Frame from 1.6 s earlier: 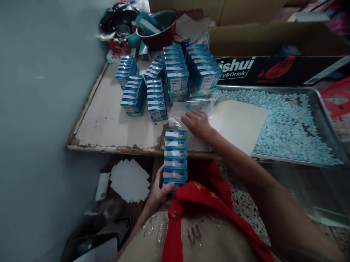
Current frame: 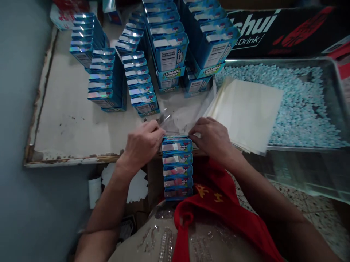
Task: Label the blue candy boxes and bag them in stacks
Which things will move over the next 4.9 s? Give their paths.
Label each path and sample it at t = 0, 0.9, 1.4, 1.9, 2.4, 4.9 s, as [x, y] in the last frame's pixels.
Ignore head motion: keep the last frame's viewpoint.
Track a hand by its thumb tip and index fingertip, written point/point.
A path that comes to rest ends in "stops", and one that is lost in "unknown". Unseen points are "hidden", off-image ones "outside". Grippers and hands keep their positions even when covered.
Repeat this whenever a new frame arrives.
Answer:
stack of blue candy boxes: [178, 168] [178, 168] [177, 168] [185, 172] [184, 169] [182, 159]
clear plastic bag: [182, 116] [178, 117] [175, 111] [173, 111] [182, 112] [182, 156]
left hand: [163, 133]/[162, 137] [157, 142]/[159, 143] [154, 145]/[153, 148] [165, 160]/[164, 164] [166, 155]/[165, 159] [179, 184]/[172, 168]
right hand: [190, 133]/[191, 138] [194, 142]/[191, 146] [192, 145]/[188, 146] [199, 159]/[196, 164] [200, 147]/[200, 152] unknown

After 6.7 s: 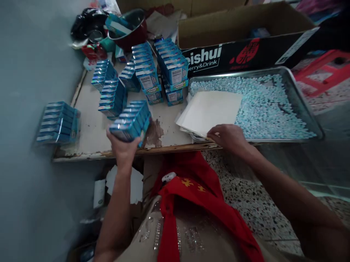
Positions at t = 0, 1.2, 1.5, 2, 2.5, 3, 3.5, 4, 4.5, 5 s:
stack of blue candy boxes: [131, 124] [156, 163] [156, 160] [156, 160] [155, 160] [155, 159] [157, 161] [161, 163] [167, 162] [163, 138]
clear plastic bag: hidden [145, 121] [143, 122] [150, 119] [138, 116] [138, 116] [139, 118] [147, 123] [164, 154] [160, 138]
left hand: [141, 138]/[111, 127] [143, 176]/[144, 163] [138, 133]/[139, 128] [145, 136]/[145, 139] [134, 139]/[135, 140] [132, 144]/[134, 146] [138, 148]/[139, 151] [146, 159]/[148, 162] [160, 186]/[161, 187] [148, 160]/[146, 158]

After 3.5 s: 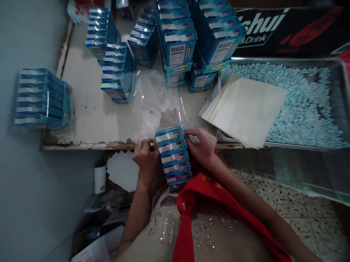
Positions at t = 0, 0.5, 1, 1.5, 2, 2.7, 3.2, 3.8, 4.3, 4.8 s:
stack of blue candy boxes: [173, 156] [176, 159] [183, 158] [184, 134] [185, 133] [185, 131] [184, 131] [181, 128] [179, 130] [178, 129]
clear plastic bag: [159, 103] [171, 114] [190, 154] [190, 141] [188, 139] [188, 136] [189, 135] [185, 129] [181, 130] [180, 129]
left hand: [153, 140]/[153, 144] [163, 154]/[164, 157] [180, 185]/[179, 185] [170, 158]/[166, 155] [172, 161]/[174, 157] [171, 148]/[169, 151] [167, 155]/[168, 159] [174, 161]/[159, 137] [175, 160]/[160, 139] [179, 163]/[160, 149]
right hand: [186, 134]/[184, 136] [195, 155]/[195, 161] [212, 190]/[215, 193] [194, 168]/[202, 145] [190, 167]/[196, 153] [197, 163]/[187, 159] [195, 165]/[197, 158] [198, 170]/[199, 169] [187, 159]/[186, 149] [194, 158]/[196, 153]

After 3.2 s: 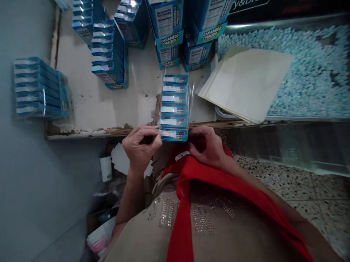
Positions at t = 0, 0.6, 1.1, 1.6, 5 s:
left hand: [159, 132]/[160, 136] [170, 143]/[153, 119] [170, 141]/[155, 121] [174, 144]/[153, 130] unknown
right hand: [190, 142]/[190, 135] [193, 148]/[194, 147] [183, 140]/[181, 130] [189, 137]/[191, 132] unknown

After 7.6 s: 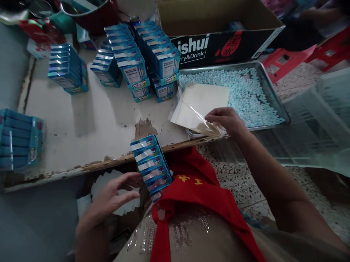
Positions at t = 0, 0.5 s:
clear plastic bag: [201, 118] [186, 118]
left hand: [141, 191]/[143, 177] [181, 117]/[183, 117]
right hand: [203, 119]/[205, 121] [189, 122]/[189, 126]

